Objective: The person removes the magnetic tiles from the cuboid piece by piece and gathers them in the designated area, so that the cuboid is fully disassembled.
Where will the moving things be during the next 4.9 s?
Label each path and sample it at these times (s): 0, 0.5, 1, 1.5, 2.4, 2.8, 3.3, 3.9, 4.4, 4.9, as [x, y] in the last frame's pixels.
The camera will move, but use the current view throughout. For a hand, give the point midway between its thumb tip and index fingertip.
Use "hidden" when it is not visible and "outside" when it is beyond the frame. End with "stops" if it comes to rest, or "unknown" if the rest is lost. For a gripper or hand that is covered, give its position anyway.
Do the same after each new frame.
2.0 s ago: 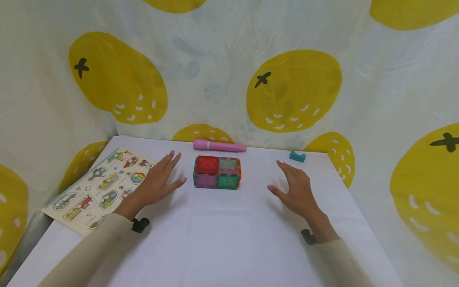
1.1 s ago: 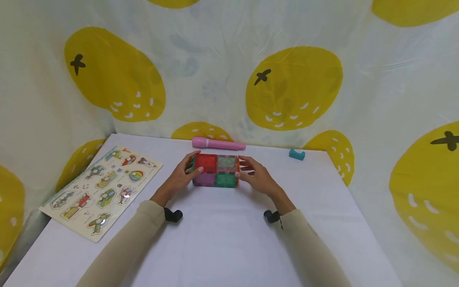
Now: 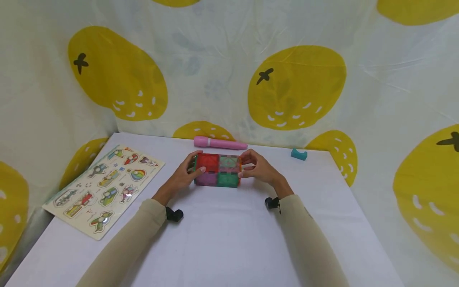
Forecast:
orange square magnetic tile: [240, 170] [240, 170] [241, 171] [243, 172] [247, 176] [249, 174] [260, 163] stops
right hand: [244, 166] [244, 168] [246, 168] [249, 170] [254, 176] [255, 175] [267, 164] [269, 162] [266, 163] [250, 161]

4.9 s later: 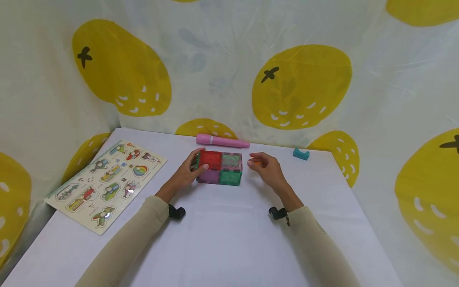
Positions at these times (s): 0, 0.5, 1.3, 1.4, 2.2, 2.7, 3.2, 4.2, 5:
pink square magnetic tile: [232, 161] [232, 161] [231, 160] [232, 160] [232, 160] [233, 159] [235, 158] [279, 156] [288, 163]
right hand: [253, 159] [244, 161] [244, 159] [243, 158] [244, 158] [247, 159] [251, 156] [294, 155] [303, 161]

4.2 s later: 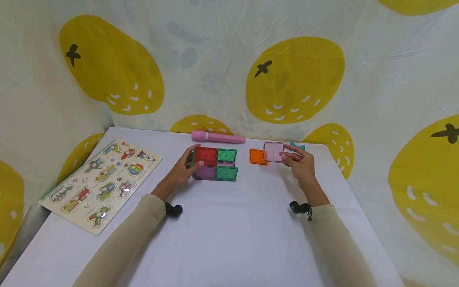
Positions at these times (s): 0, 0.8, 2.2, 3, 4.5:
pink square magnetic tile: [274, 151] [284, 157] stops
green square magnetic tile: [227, 173] [227, 173] [227, 173] [226, 174] [250, 166]
right hand: [289, 150] [298, 155] [273, 159] [241, 172] [265, 164]

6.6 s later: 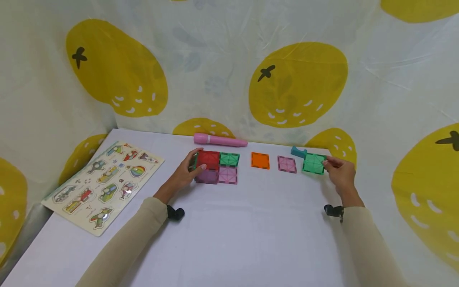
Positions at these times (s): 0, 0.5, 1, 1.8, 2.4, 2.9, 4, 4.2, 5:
green square magnetic tile: [229, 159] [229, 159] [229, 159] [229, 159] [229, 159] [229, 159] [234, 155] [240, 154] [258, 171]
right hand: [332, 159] [334, 162] [334, 163] [321, 149] [275, 152] [245, 157] [249, 154] [256, 152] [273, 164]

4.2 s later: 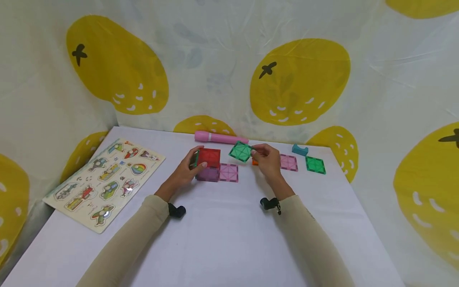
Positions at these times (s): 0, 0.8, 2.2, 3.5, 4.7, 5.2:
green square magnetic tile: [241, 151] [259, 169] [261, 178] stops
pink square magnetic tile: [229, 172] [229, 172] [229, 172] [228, 172] [262, 172] [282, 178]
right hand: [257, 150] [274, 162] [266, 167] [231, 173] [266, 173] [287, 178]

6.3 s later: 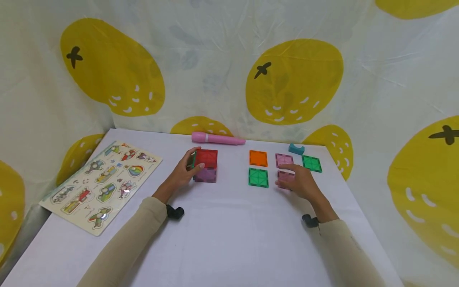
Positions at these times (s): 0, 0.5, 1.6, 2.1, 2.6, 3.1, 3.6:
red square magnetic tile: [207, 158] [207, 158] [206, 158] [207, 158] [207, 156] [212, 153] [237, 155]
right hand: [283, 175] [256, 169] [216, 159] [217, 158] [217, 155] [225, 151] [249, 154]

